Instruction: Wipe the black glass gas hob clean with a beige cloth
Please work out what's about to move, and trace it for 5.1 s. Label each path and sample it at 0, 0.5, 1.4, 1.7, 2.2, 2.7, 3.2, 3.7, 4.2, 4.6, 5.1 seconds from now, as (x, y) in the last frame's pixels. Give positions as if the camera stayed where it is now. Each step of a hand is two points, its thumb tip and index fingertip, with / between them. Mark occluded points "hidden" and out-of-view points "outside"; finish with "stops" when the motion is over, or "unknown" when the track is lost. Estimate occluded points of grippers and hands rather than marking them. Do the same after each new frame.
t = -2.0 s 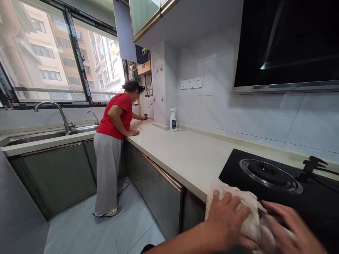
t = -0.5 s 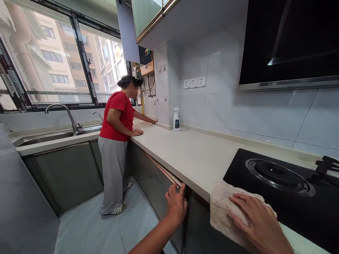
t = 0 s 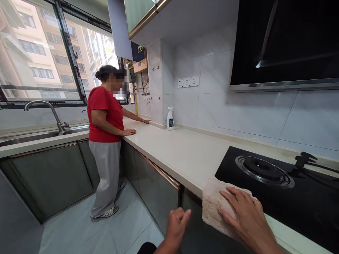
beige cloth: (225, 207) (226, 207) (212, 192) (236, 207) outside outside outside (327, 253) (280, 189) (292, 199) outside
grey-green cabinet door with copper trim: (159, 196) (160, 197) (169, 181) stops
left hand: (188, 211)/(187, 224) (169, 189)/(169, 176) (200, 184)/(201, 183) (214, 181)/(214, 179) (213, 185)/(216, 183) (213, 186)/(216, 182) (212, 187)/(215, 183) (211, 188)/(215, 184) (210, 190)/(215, 185) stops
right hand: (224, 208)/(220, 194) (224, 207)/(220, 194) (204, 202)/(204, 179) (232, 224)/(233, 195) unknown

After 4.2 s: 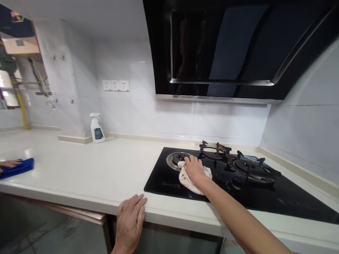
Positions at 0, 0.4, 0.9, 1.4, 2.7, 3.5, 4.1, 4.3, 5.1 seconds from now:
beige cloth: (193, 177) (199, 181) (218, 168) (222, 173) (196, 187) (196, 191) (197, 193) (184, 180) (180, 203)
right hand: (187, 165)/(185, 163) (201, 187)/(194, 182) (212, 170)/(215, 168) (232, 187)/(225, 180) (186, 197)/(191, 186) unknown

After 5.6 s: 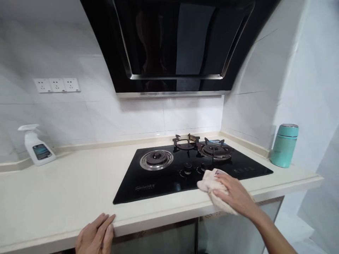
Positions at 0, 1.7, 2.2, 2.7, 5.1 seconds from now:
beige cloth: (220, 189) (265, 176) (202, 199) (147, 221) (165, 218)
left hand: (110, 228)/(115, 217) (111, 227)/(115, 216) (111, 226)/(116, 217) (127, 221)/(128, 204) (186, 235)/(172, 211)
right hand: (213, 190)/(213, 182) (262, 169)/(265, 170) (193, 203)/(198, 194) (139, 249)/(134, 218) unknown

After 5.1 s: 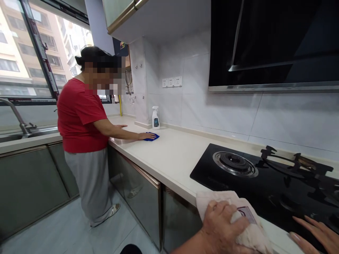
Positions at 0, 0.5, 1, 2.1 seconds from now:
beige cloth: (233, 219) (179, 189) (182, 168) (256, 214)
left hand: outside/(244, 220) (186, 182)/(186, 173) (191, 161)/(190, 158) (293, 225)/(275, 197)

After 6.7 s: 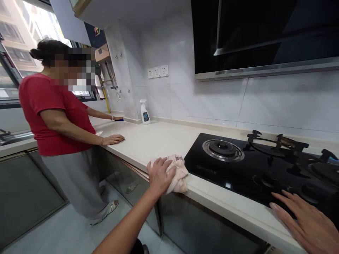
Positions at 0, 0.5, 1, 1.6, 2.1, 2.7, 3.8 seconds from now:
beige cloth: (171, 174) (253, 216) (259, 220) (219, 198) outside outside outside
left hand: (173, 168)/(172, 162) (284, 250)/(262, 203) (239, 199)/(239, 176) (178, 160)/(178, 158) stops

